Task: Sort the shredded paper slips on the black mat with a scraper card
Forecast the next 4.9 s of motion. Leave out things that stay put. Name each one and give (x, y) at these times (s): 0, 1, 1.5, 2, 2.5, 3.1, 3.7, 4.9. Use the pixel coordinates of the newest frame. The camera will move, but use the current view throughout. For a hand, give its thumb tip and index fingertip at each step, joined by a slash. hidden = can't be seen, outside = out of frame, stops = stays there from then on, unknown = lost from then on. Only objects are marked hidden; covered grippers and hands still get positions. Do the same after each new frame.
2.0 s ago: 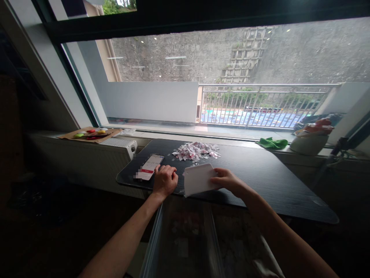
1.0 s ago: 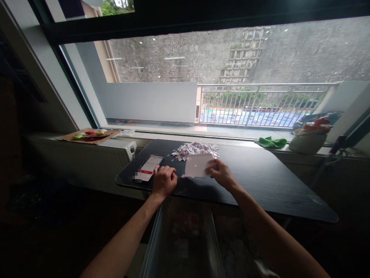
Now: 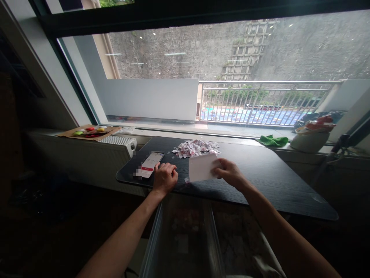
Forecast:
white scraper card: (202, 168) (200, 179) (200, 172) (197, 175) (199, 177) (197, 177) (195, 176) (204, 169)
right hand: (215, 171)/(211, 163) (212, 180)/(208, 174) (209, 174)/(207, 168) (206, 178)/(204, 173) (209, 179)/(206, 174) (207, 179)/(204, 173) (205, 179)/(202, 172) (215, 173)/(212, 168)

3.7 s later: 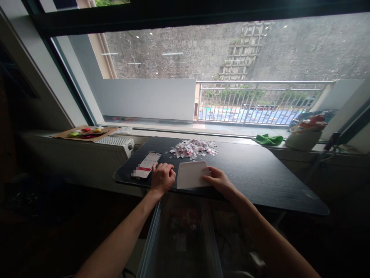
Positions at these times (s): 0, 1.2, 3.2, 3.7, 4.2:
white scraper card: (193, 175) (201, 168) (209, 154) (207, 153) (205, 158)
right hand: (202, 178)/(200, 171) (212, 172)/(209, 167) (215, 161)/(215, 161) stops

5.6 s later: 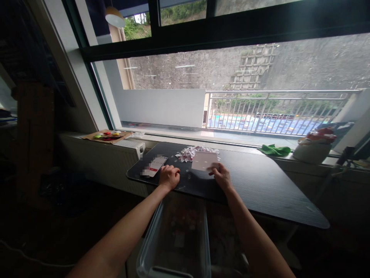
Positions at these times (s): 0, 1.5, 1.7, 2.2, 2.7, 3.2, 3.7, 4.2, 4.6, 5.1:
white scraper card: (205, 161) (199, 169) (202, 168) (202, 173) (199, 167) (199, 172) (199, 169) (195, 173) stops
left hand: (177, 173)/(180, 173) (176, 173)/(178, 173) (176, 173)/(178, 174) (176, 173)/(179, 174) (176, 173)/(179, 174) (176, 173)/(179, 174) (176, 173)/(178, 174) (174, 172)/(178, 171) (173, 170)/(177, 168) (175, 184)/(178, 179)
right hand: (212, 168)/(211, 166) (210, 173)/(207, 172) (212, 172)/(210, 169) (214, 171)/(210, 170) (209, 170)/(208, 168) (210, 172)/(207, 170) (209, 172)/(207, 170) stops

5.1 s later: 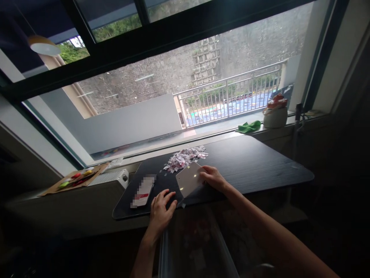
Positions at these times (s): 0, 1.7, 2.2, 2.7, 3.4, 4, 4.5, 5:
white scraper card: (190, 179) hidden (199, 153) (196, 159) (198, 166) (202, 163) (197, 167) (200, 168)
left hand: (174, 201)/(175, 194) (178, 185)/(180, 183) stops

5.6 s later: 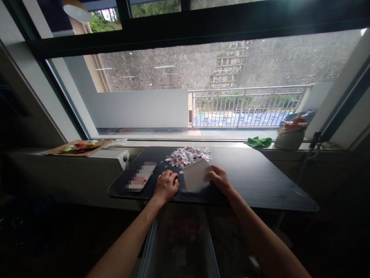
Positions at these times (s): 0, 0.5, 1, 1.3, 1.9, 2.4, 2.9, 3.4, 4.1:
white scraper card: (197, 175) (193, 178) (194, 180) (201, 165) (198, 165) (202, 163) (198, 164) (198, 168) (201, 176)
right hand: (210, 173)/(206, 172) (205, 175)/(201, 174) (206, 176)/(201, 174) (211, 169)/(208, 166) (209, 170)/(207, 167) (210, 169)/(209, 165) (208, 171)/(206, 167) (208, 171)/(206, 169) (212, 180)/(210, 177)

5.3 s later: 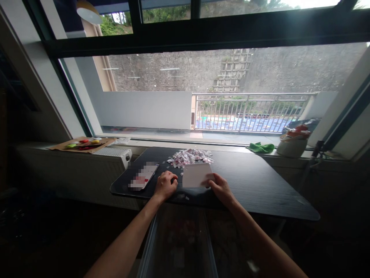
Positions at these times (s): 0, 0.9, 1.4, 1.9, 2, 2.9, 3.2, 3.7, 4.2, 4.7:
white scraper card: (197, 175) (193, 184) (196, 184) (203, 171) (207, 169) (198, 165) (197, 171) (202, 172) (197, 170) (203, 171)
right hand: (207, 182)/(205, 179) (204, 186)/(202, 182) (209, 183)/(206, 182) (213, 177)/(211, 176) (216, 175)/(214, 174) (206, 169)/(204, 168) (208, 172)/(205, 171) (213, 176)/(209, 174) (208, 175)/(206, 173) (214, 176)/(211, 173)

